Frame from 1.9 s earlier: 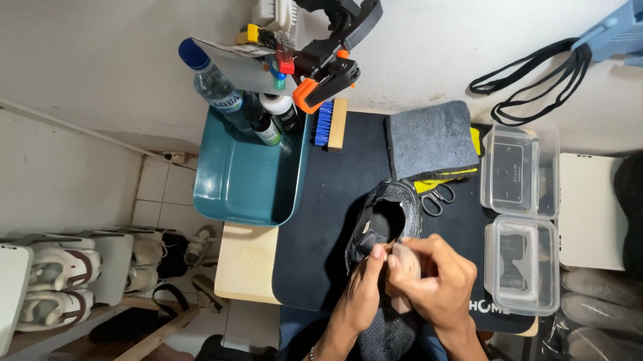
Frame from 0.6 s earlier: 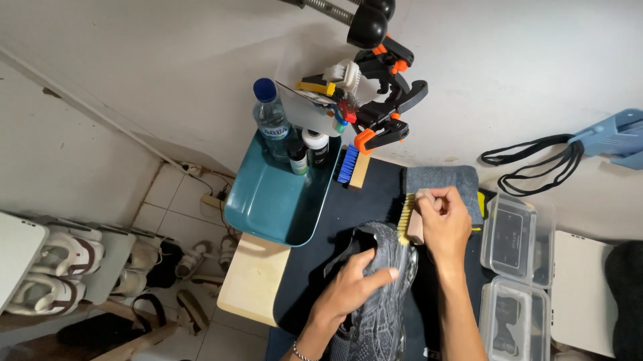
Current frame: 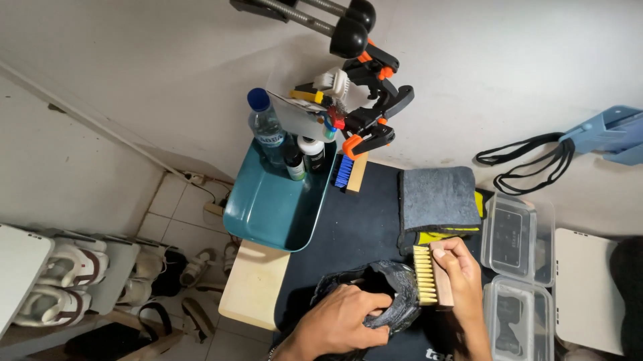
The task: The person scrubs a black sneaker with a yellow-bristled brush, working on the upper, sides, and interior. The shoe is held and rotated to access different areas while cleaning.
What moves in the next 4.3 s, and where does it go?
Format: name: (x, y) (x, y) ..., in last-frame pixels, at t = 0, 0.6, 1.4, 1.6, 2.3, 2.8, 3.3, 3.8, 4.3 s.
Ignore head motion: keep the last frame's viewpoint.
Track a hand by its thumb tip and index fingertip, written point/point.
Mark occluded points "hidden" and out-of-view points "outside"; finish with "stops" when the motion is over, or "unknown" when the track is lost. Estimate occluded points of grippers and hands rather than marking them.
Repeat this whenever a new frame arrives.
black knit sneaker: (347, 306) (347, 311) (345, 311) (342, 309) (347, 308) (346, 321) (355, 329) (368, 327) (357, 318)
wooden brush with yellow bristles: (432, 276) (431, 323) (430, 342) (439, 298) (444, 325) (443, 344) (458, 332) (488, 319) (525, 330)
left hand: (385, 328)/(362, 316) (397, 324)/(407, 313) (412, 329)/(403, 320) (412, 326)/(399, 321) (403, 331)/(401, 324) (397, 353)/(378, 342) outside outside/(406, 360) (412, 353)/(395, 345)
right hand: (439, 252)/(432, 252) (440, 311)/(451, 301) (437, 331)/(440, 317) (448, 282)/(451, 268) (467, 312)/(463, 296) (465, 342)/(466, 318) (480, 314)/(474, 295) (505, 306)/(510, 281) (520, 315)/(542, 319)

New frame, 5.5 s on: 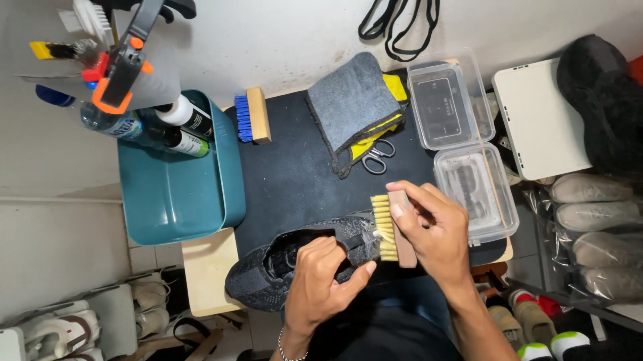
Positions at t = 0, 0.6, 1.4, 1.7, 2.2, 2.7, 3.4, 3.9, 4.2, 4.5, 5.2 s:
black knit sneaker: (303, 263) (306, 257) (297, 266) (302, 267) (305, 267) (305, 267) (307, 267) (306, 272) (304, 276) (312, 283) (308, 271)
wooden brush with yellow bristles: (394, 229) (375, 266) (382, 225) (375, 271) (364, 284) (355, 288) (397, 249) (402, 258) (410, 267) (410, 273) (375, 264)
left hand: (372, 262)/(344, 270) (361, 238)/(348, 260) (366, 262)/(360, 242) (354, 274)/(364, 255) (364, 273)/(367, 243) (350, 271)/(358, 249) (389, 249)/(370, 248) (393, 269)/(366, 271) (392, 280)/(367, 292) (404, 310)/(372, 313) (393, 286)/(374, 290)
right hand: (396, 205)/(388, 189) (378, 252)/(382, 237) (389, 203)/(390, 189) (387, 260)/(390, 245) (367, 271)/(373, 257) (356, 277)/(362, 261) (400, 235)/(396, 208) (406, 241)/(396, 220) (416, 247)/(407, 229) (413, 257)/(404, 234) (387, 262)/(374, 238)

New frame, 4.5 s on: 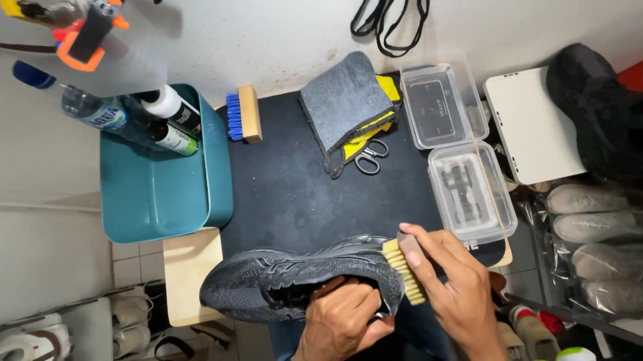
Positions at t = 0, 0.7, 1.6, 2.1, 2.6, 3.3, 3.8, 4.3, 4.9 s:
black knit sneaker: (303, 281) (300, 269) (302, 275) (311, 277) (311, 272) (308, 266) (307, 264) (308, 256) (307, 265)
wooden brush with yellow bristles: (409, 269) (371, 258) (410, 265) (409, 255) (407, 248) (380, 265) (391, 267) (386, 257) (393, 223)
left hand: (402, 309)/(368, 313) (391, 284)/(370, 289) (389, 274)/(365, 288) (367, 295)/(349, 309) (372, 270)/(354, 296) (362, 257)/(362, 268) (350, 244)/(340, 274) (334, 257)/(325, 285) (372, 252)/(357, 272)
right hand: (411, 251)/(402, 228) (384, 256)/(370, 230) (420, 261)/(417, 236) (412, 249)/(416, 219) (406, 237)/(404, 213) (370, 269)/(389, 245) (389, 276)/(405, 254) (387, 265)/(399, 243) (401, 217)/(390, 194)

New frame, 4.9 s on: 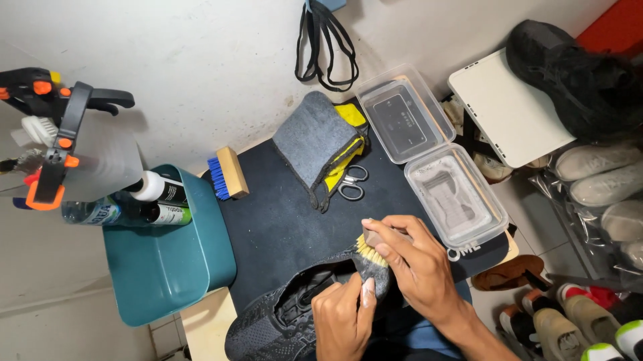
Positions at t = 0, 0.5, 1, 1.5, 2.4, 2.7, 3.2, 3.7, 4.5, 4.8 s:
black knit sneaker: (309, 309) (312, 312) (307, 311) (313, 310) (310, 322) (312, 314) (321, 297) (315, 288) (315, 279) (315, 282)
wooden brush with yellow bristles: (378, 251) (371, 255) (365, 283) (393, 260) (370, 261) (416, 287) (376, 306) (369, 255) (325, 314) (347, 232)
left hand: (368, 282)/(360, 304) (375, 295)/(368, 314) (378, 295)/(386, 273) (373, 295)/(372, 312) (380, 306)/(373, 323) (384, 339)/(367, 313) (349, 291)/(366, 279) (332, 270)/(338, 241) (308, 271)/(325, 241) (308, 273)/(326, 243)
right hand: (383, 243)/(368, 222) (372, 256)/(351, 243) (367, 292)/(336, 289) (404, 260)/(387, 243) (374, 259)/(355, 246) (421, 294)/(428, 266) (360, 308)/(373, 293) (370, 235)/(385, 224) (317, 292)/(330, 281) (352, 210)/(366, 207)

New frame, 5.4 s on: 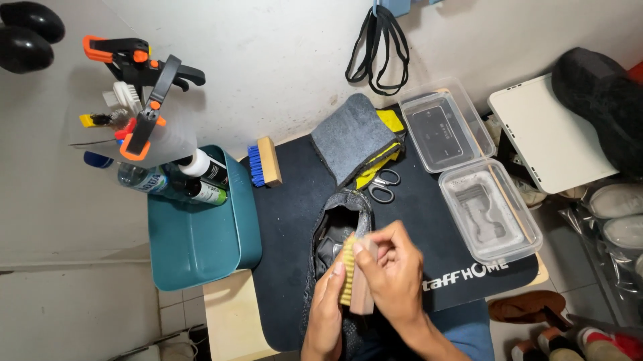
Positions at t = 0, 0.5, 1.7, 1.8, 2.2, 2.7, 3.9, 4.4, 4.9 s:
black knit sneaker: (340, 276) (338, 279) (364, 272) (360, 273) (348, 282) (346, 283) (350, 292) (336, 279) (343, 276)
wooden brush with yellow bristles: (357, 274) (364, 273) (428, 301) (424, 306) (386, 270) (374, 291) (369, 287) (475, 208) (495, 211)
left hand: (342, 263)/(355, 235) (341, 267)/(351, 234) (333, 258)/(340, 276) (331, 261)/(341, 239) (339, 281)/(350, 286) (339, 279)/(352, 279) (339, 276)/(334, 308) (340, 278)/(343, 289) (343, 271)/(349, 273)
right hand: (357, 247)/(368, 247) (363, 245)/(375, 249) (437, 270)/(433, 258) (431, 273)/(426, 264) (382, 244)/(391, 243) (354, 265)/(373, 265) (361, 255)/(375, 257) (493, 177)/(488, 174) (489, 207)/(503, 180)

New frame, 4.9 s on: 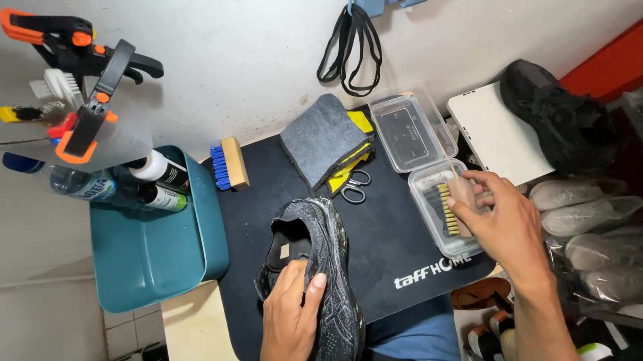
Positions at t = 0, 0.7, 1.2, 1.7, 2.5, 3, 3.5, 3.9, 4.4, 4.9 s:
black knit sneaker: (316, 281) (312, 289) (305, 295) (311, 293) (307, 290) (307, 294) (317, 290) (311, 296) (310, 300) (316, 297)
wooden brush with yellow bristles: (457, 208) (464, 211) (474, 212) (472, 230) (344, 323) (330, 323) (323, 331) (334, 288) (341, 237) (331, 208)
left hand: (316, 276)/(322, 277) (302, 272)/(303, 300) (294, 270)/(279, 303) (303, 272)/(305, 297) (309, 270)/(291, 310) (307, 278)/(299, 309) (302, 286)/(320, 266) (311, 275)/(311, 311) (313, 277)/(317, 283) (325, 277)/(331, 261)
right hand: (453, 205)/(463, 178) (454, 210)/(471, 179) (464, 213)/(484, 176) (472, 226)/(503, 197) (335, 313)/(345, 290) (321, 318)/(331, 292) (317, 326)/(326, 303) (329, 280)/(340, 256) (341, 220)/(350, 204) (330, 188)/(343, 180)

